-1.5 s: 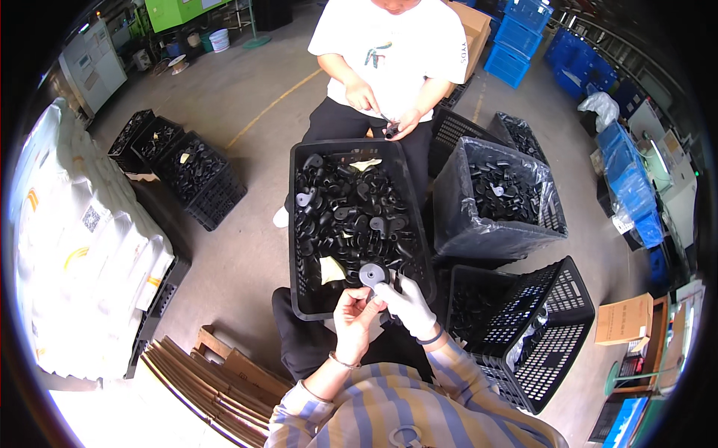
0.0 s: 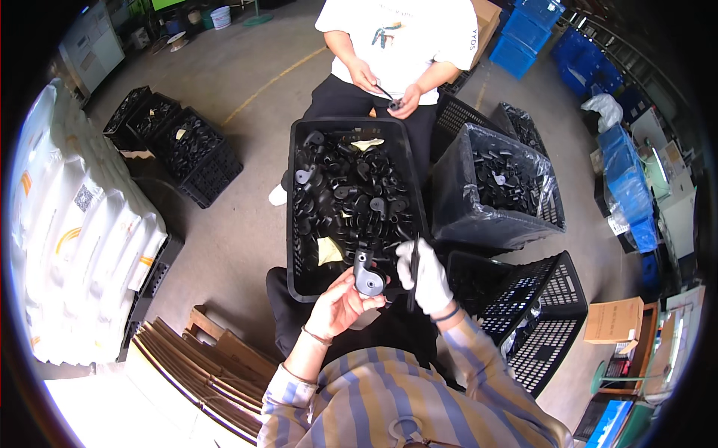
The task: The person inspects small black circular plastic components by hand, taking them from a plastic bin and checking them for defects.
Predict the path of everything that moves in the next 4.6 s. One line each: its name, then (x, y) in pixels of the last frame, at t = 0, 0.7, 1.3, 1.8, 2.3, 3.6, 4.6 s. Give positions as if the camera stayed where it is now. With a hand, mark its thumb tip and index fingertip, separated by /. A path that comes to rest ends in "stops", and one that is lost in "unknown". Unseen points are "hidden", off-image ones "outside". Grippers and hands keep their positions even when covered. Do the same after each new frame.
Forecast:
black plastic caster housing: (367, 277) (342, 269) (339, 266) (341, 267) (357, 281) (343, 282) (348, 277)
thin dark trimming knife: (414, 269) (392, 267) (367, 275) (365, 275) (376, 283) (362, 271) (366, 286)
left hand: (350, 277)/(373, 264) (324, 271)/(346, 252) (325, 274)/(342, 259) (333, 280)/(340, 260) (358, 301)/(352, 273) (322, 282)/(351, 271) (350, 300)/(345, 279)
right hand: (418, 247)/(397, 259) (413, 280)/(403, 268) (389, 279)/(380, 263) (385, 279)/(376, 263) (382, 276)/(378, 280) (377, 276)/(375, 266) (382, 290)/(384, 276)

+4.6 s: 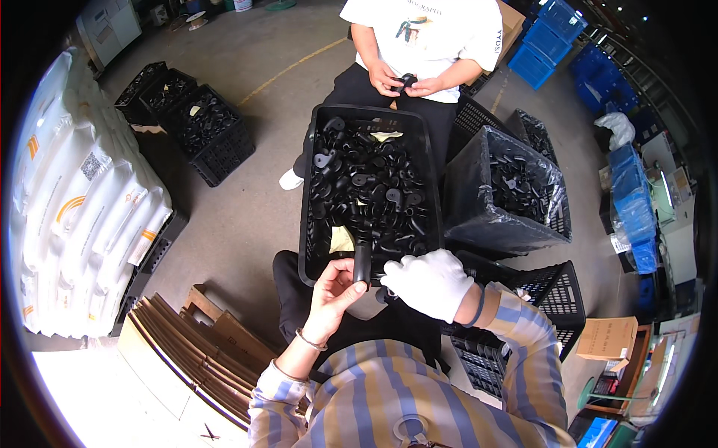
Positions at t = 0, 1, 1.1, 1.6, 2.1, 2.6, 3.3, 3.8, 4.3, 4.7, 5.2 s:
black plastic caster housing: (362, 264) (362, 283) (366, 284) (369, 271) (373, 266) (367, 276) (379, 267) (380, 285) (434, 262) hidden hidden
black plastic caster housing: hidden hidden hidden hidden hidden hidden hidden hidden hidden (358, 187) (395, 224)
thin dark trimming knife: (380, 274) (382, 260) (385, 258) (394, 248) (401, 257) (401, 275) (406, 258) (405, 265) hidden hidden hidden
left hand: (364, 287)/(359, 265) (340, 281)/(364, 277) (343, 276)/(366, 274) (369, 291)/(367, 274) (337, 274)/(354, 283) (362, 286)/(366, 278) (372, 280)/(366, 270) (384, 291)/(377, 274) (384, 263)/(384, 266) (369, 210)/(366, 192) (377, 228)/(378, 224)
right hand: (395, 280)/(399, 265) (386, 265)/(379, 261) (373, 271)/(368, 259) (376, 252)/(374, 251) (383, 269)/(378, 255) (391, 282)/(386, 275) (391, 245)/(382, 253) (392, 259)/(389, 267) (454, 248)/(442, 260) (502, 243)/(483, 242) (411, 237)/(430, 214)

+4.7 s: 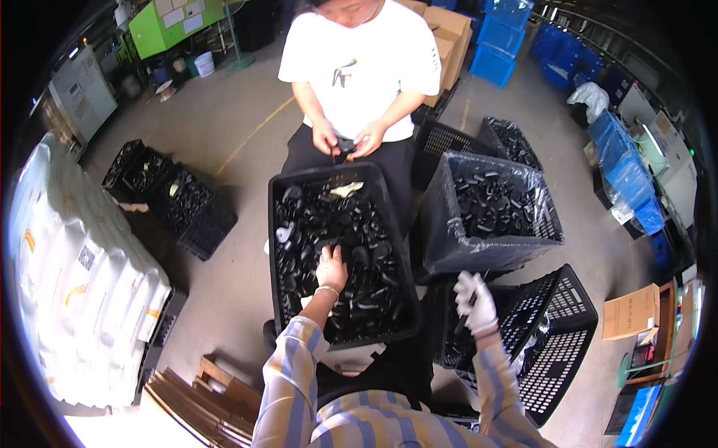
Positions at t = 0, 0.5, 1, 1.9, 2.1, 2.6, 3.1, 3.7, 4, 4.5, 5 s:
black plastic caster housing: (329, 246) (360, 284) (355, 300) (363, 322) (358, 319) (363, 325) (355, 327) (356, 325) (397, 304) hidden hidden
thin dark trimming knife: hidden hidden hidden hidden (394, 301) (391, 324) (391, 323) (381, 324) hidden hidden hidden
left hand: (344, 266)/(337, 250) (346, 289)/(346, 285) (349, 317)/(351, 315) (367, 337)/(365, 327) (355, 332)/(356, 326) (346, 334)/(352, 325) (350, 338)/(348, 322) (354, 329)/(352, 328) (354, 321)/(349, 325) (369, 286)/(362, 276) (353, 318)/(353, 308)
right hand: (481, 274)/(461, 276) (377, 294)/(393, 267) (350, 291)/(356, 286) (367, 297)/(369, 300) (374, 298)/(370, 302) (373, 330)/(366, 320) (376, 331)/(370, 320) (366, 327)/(364, 318) (413, 301)/(410, 304) (451, 296)/(437, 296) (351, 307)/(371, 272)

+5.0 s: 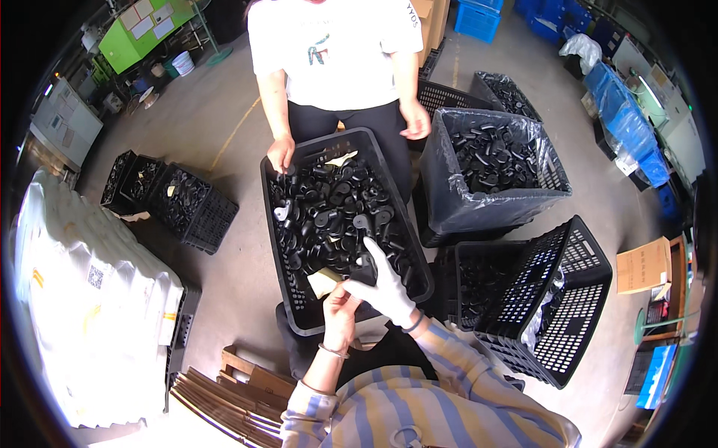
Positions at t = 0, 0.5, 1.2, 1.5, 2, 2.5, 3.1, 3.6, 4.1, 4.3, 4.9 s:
black plastic caster housing: (363, 270) (369, 291) (365, 299) (364, 297) (349, 301) (360, 299) (359, 306) (360, 300) (388, 304) (443, 238) hidden
thin dark trimming knife: hidden (397, 252) (399, 282) (398, 283) (395, 285) (393, 286) (389, 299) (381, 294) hidden hidden hidden
left hand: (360, 292)/(358, 282) (361, 311)/(362, 301) (354, 318)/(353, 303) (369, 319)/(365, 308) (346, 299)/(340, 289) (330, 294)/(348, 293) (348, 311)/(356, 305) (360, 315)/(357, 307) (378, 309)/(374, 307) (365, 300)/(358, 293) (355, 265)/(351, 260)
right hand: (355, 281)/(372, 242) (378, 245)/(373, 260) (379, 293)/(370, 278) (352, 299)/(363, 275) (358, 292)/(356, 287) (370, 282)/(368, 279) (372, 304)/(363, 296) (368, 300)/(362, 282) (401, 291)/(399, 292) (465, 226)/(458, 235) (420, 262)/(421, 253)

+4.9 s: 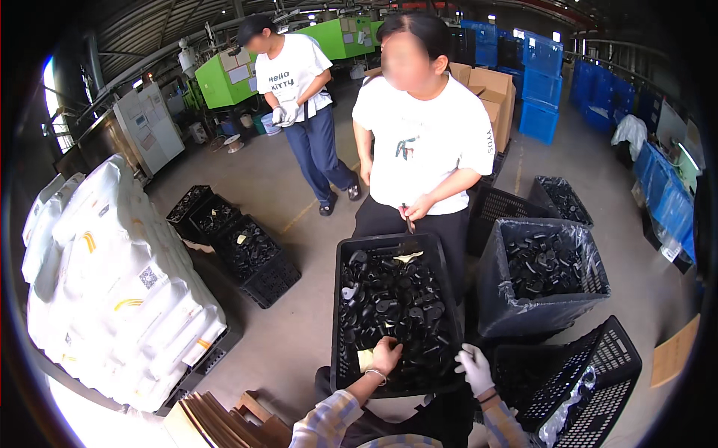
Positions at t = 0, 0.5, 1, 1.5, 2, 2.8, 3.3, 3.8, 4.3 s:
black plastic caster housing: (392, 342) (405, 353) (403, 360) (400, 364) (399, 368) (377, 358) stops
thin dark trimming knife: hidden (433, 330) (439, 346) hidden hidden (418, 406) (397, 367) stops
left hand: (403, 347)/(400, 342) (398, 363)/(391, 356) (386, 371)/(382, 364) (390, 375)/(385, 372) (384, 370)/(378, 359) (382, 374)/(370, 360) (382, 379)/(369, 361) stops
right hand: (462, 353)/(465, 346) (419, 326)/(417, 334) (424, 338)/(413, 344) (414, 347)/(404, 351) (405, 360)/(400, 359) (424, 407)/(413, 411) (411, 375)/(409, 361) (405, 374)/(407, 361) (405, 374)/(409, 362)

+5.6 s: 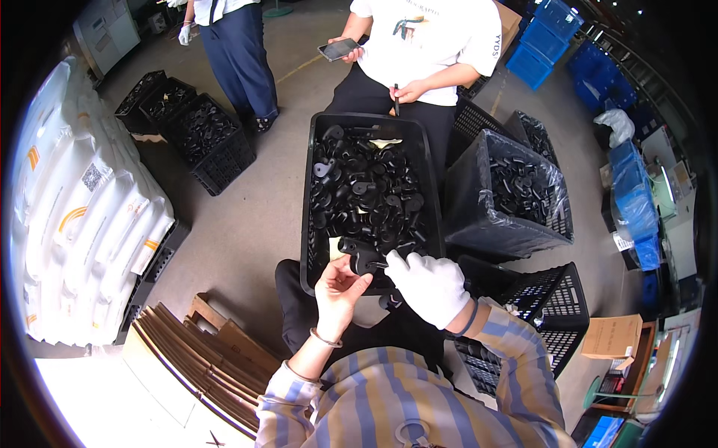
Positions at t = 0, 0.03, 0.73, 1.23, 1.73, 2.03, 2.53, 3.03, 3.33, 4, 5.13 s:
black plastic caster housing: (361, 256) (361, 257) (375, 261) (394, 272) (367, 262) (359, 254) (368, 258) (377, 254) (378, 272) (381, 267) hidden
thin dark trimming knife: (381, 264) (382, 264) (388, 266) (388, 264) (388, 263) (407, 247) (391, 253) (402, 251) (406, 263) (403, 241) hidden
left hand: (369, 277)/(354, 258) (369, 278)/(354, 258) (370, 277)/(365, 256) (373, 287)/(381, 268) (367, 272)/(353, 263) (361, 274)/(363, 264) (368, 280)/(364, 282) (362, 268)/(358, 277) (378, 291)/(375, 276) (381, 279)/(382, 279) (375, 251)/(373, 239)
right hand: (396, 273)/(399, 258) (397, 273)/(399, 256) (404, 269)/(405, 257) (406, 271)/(407, 286) (392, 269)/(395, 293) (396, 255)/(394, 257) (381, 266)/(384, 266) (389, 264)/(390, 254) (398, 267)/(391, 246) (391, 244)/(380, 253) (518, 236)/(501, 231)

